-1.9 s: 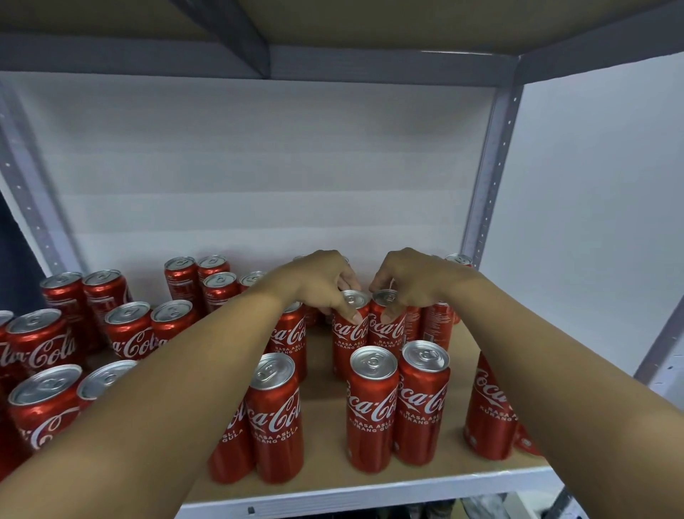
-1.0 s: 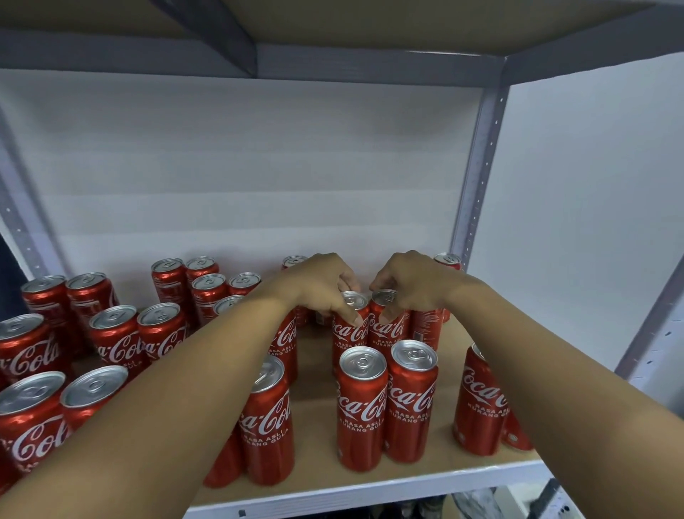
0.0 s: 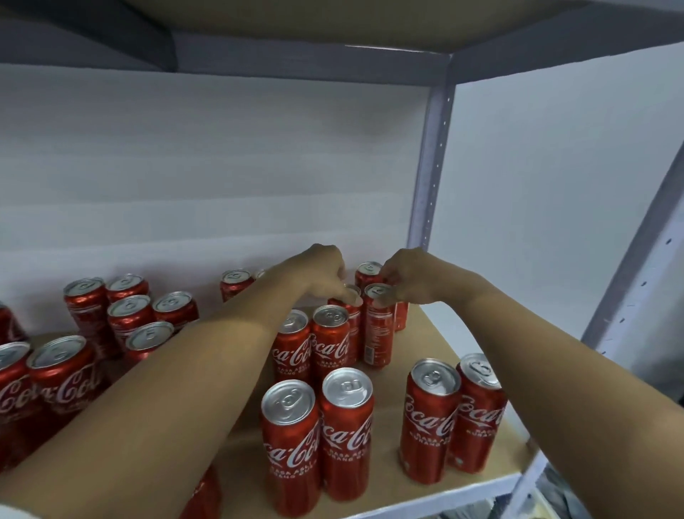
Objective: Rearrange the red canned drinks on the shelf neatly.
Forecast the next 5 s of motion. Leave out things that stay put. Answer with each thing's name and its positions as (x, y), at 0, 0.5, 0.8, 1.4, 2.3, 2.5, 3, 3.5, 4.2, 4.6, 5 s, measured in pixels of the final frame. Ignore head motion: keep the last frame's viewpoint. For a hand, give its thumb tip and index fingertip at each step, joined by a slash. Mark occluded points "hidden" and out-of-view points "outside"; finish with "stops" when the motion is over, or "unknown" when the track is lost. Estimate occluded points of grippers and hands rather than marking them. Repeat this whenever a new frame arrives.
red Coca-Cola can: (349, 326) (350, 329) (351, 325) (351, 327) (353, 328) (353, 328) (377, 335) (395, 335) (393, 339) stops
red Coca-Cola can: (378, 325) (381, 326) (382, 325) (382, 324) (384, 324) (384, 325) (412, 327) (432, 330) (431, 333) (432, 333) (427, 337)
left hand: (362, 302)/(344, 279) (362, 306)/(352, 276) (351, 312)/(350, 288) (365, 307)/(353, 282) (360, 312)/(364, 282) (361, 313)/(362, 284) (393, 317)/(393, 291) (414, 320)/(412, 292) (410, 327)/(411, 299) (411, 328)/(410, 297) (377, 321)/(373, 290)
right hand: (373, 304)/(387, 295) (373, 309)/(378, 294) (382, 307)/(386, 295) (377, 310)/(375, 292) (383, 309)/(373, 289) (378, 312)/(379, 292) (414, 316)/(407, 298) (436, 322)/(427, 297) (435, 326)/(424, 302) (437, 327)/(425, 303) (386, 326)/(382, 293)

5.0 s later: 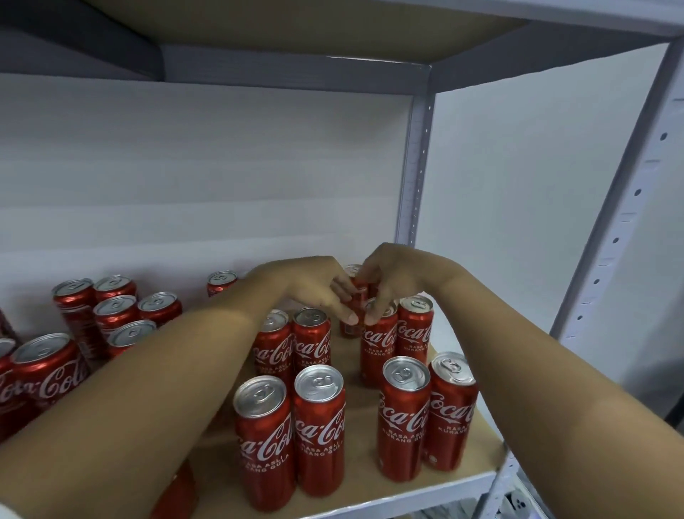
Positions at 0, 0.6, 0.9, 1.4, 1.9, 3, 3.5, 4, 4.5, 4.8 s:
red Coca-Cola can: (274, 346) (271, 346) (272, 345) (279, 358) stops
red Coca-Cola can: (352, 316) (352, 316) (352, 316) (352, 316) (353, 303) (354, 299) stops
left hand: (358, 320)/(357, 291) (267, 345)/(281, 323) (270, 342)/(282, 320) (307, 312)/(307, 298) (367, 281)/(351, 262) (363, 286)/(357, 271) (359, 285)/(355, 264) (360, 284)/(356, 262) (364, 291)/(360, 270) (366, 288)/(362, 271)
right hand: (366, 325)/(365, 294) (314, 342)/(311, 317) (314, 342)/(311, 314) (322, 318)/(317, 285) (378, 278)/(390, 255) (379, 281)/(387, 271) (388, 285)/(382, 272) (385, 284)/(378, 262) (382, 288)/(382, 271) (386, 288)/(381, 273)

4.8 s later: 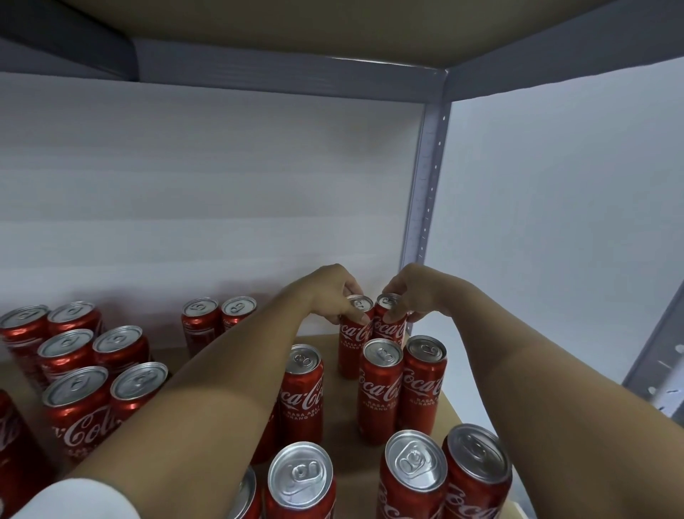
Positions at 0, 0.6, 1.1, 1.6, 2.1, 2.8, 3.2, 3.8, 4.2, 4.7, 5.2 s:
red Coca-Cola can: (355, 337) (364, 333) (364, 333) (363, 336) (329, 339) stops
red Coca-Cola can: (389, 320) (397, 320) (398, 319) (398, 319) (401, 315) (404, 310) stops
red Coca-Cola can: (202, 325) (202, 325) (202, 325) (202, 325) (202, 325) (187, 344) (178, 339) stops
red Coca-Cola can: (238, 311) (238, 311) (238, 311) (238, 311) (238, 311) (218, 343) (206, 342) (200, 342) stops
left hand: (366, 323)/(362, 301) (375, 321)/(371, 299) (376, 320)/(371, 298) (379, 322)/(366, 288) (261, 303)/(258, 272) (204, 324)/(184, 313) (203, 326)/(193, 297) (188, 328)/(181, 301) (181, 329)/(183, 296) (177, 335)/(188, 301) (182, 332)/(189, 305)
right hand: (390, 322)/(384, 303) (398, 319)/(394, 296) (399, 319)/(395, 297) (396, 316)/(398, 291) (300, 306)/(295, 283) (224, 323)/(250, 314) (218, 325)/(221, 296) (202, 322)/(224, 301) (199, 325)/(219, 290) (203, 331)/(220, 309) (205, 328)/(213, 306)

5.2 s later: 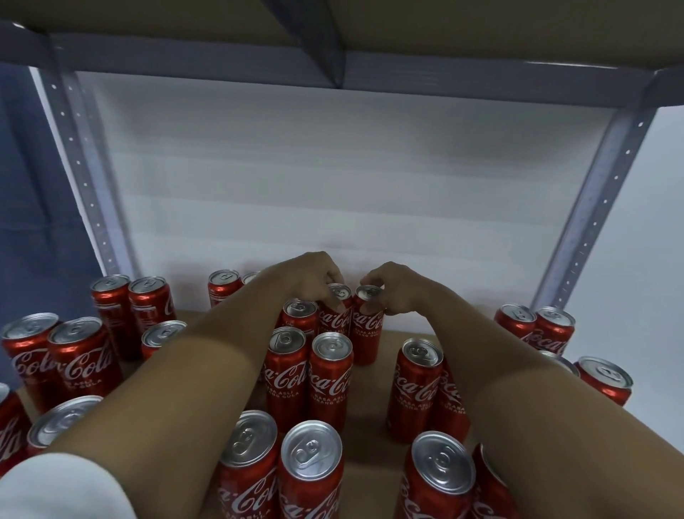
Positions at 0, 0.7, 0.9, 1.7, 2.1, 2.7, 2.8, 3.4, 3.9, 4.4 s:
red Coca-Cola can: (336, 312) (341, 316) (359, 329) (412, 322) (407, 319) (406, 319) (397, 343) stops
red Coca-Cola can: (367, 325) (372, 327) (393, 332) (452, 324) (445, 322) (445, 321) (447, 311) stops
red Coca-Cola can: (262, 314) (262, 314) (262, 314) (262, 314) (262, 314) (262, 314) (262, 314) (262, 314) (260, 338) (260, 338)
left hand: (343, 311)/(343, 287) (349, 311)/(350, 289) (370, 315)/(369, 292) (425, 321)/(424, 295) (418, 318)/(417, 294) (420, 321)/(413, 282) (416, 320)/(409, 281) (286, 300)/(291, 279) (257, 318)/(272, 293) (264, 319)/(274, 287)
right hand: (363, 311)/(364, 291) (371, 316)/(374, 299) (393, 321)/(392, 302) (452, 327)/(443, 306) (445, 322)/(439, 304) (443, 325)/(440, 287) (441, 325)/(437, 284) (315, 305)/(325, 279) (287, 316)/(302, 303) (287, 314)/(307, 296)

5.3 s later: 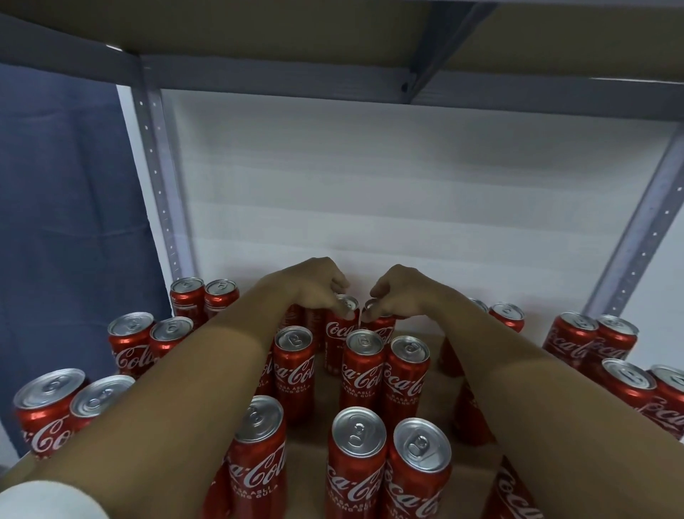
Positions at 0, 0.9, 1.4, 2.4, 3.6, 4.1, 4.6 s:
red Coca-Cola can: (341, 332) (348, 325) (361, 316) (368, 316) (360, 329) stops
red Coca-Cola can: (377, 320) (385, 320) (398, 318) (409, 315) (358, 297) stops
red Coca-Cola can: (293, 316) (293, 316) hidden hidden (286, 305) (285, 302) (281, 301)
red Coca-Cola can: (315, 323) (315, 323) (315, 323) (315, 323) (314, 307) (311, 304) (309, 303)
left hand: (350, 318)/(347, 285) (351, 327)/(358, 299) (363, 315)/(372, 295) (371, 313)/(379, 292) (297, 290)/(294, 271) (284, 289)/(304, 270) (290, 295)/(291, 279)
right hand: (363, 318)/(372, 296) (380, 327)/(376, 299) (397, 319)/(389, 299) (396, 316)/(391, 296) (307, 289)/(330, 273) (321, 285)/(324, 280) (305, 294)/(320, 277)

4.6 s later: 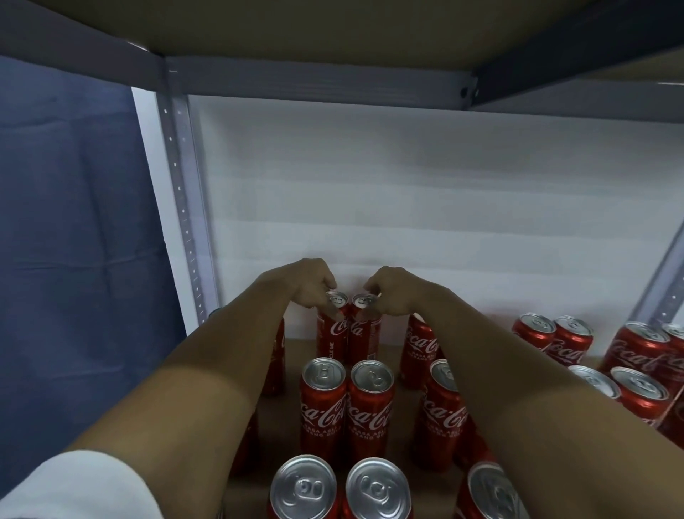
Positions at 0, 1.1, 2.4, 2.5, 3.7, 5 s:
red Coca-Cola can: (222, 324) (222, 324) (222, 324) (222, 324) (222, 324) (219, 340)
red Coca-Cola can: (275, 361) (275, 361) (275, 361) (275, 361) (275, 361) (254, 356)
left hand: (341, 321)/(334, 300) (331, 318)/(339, 293) (335, 327)/(336, 308) (335, 327)/(336, 309) (289, 312)/(287, 287) (227, 333)/(228, 311)
right hand: (357, 318)/(366, 297) (363, 318)/(365, 301) (354, 332)/(357, 311) (354, 332)/(357, 312) (307, 313)/(315, 279) (242, 342)/(262, 320)

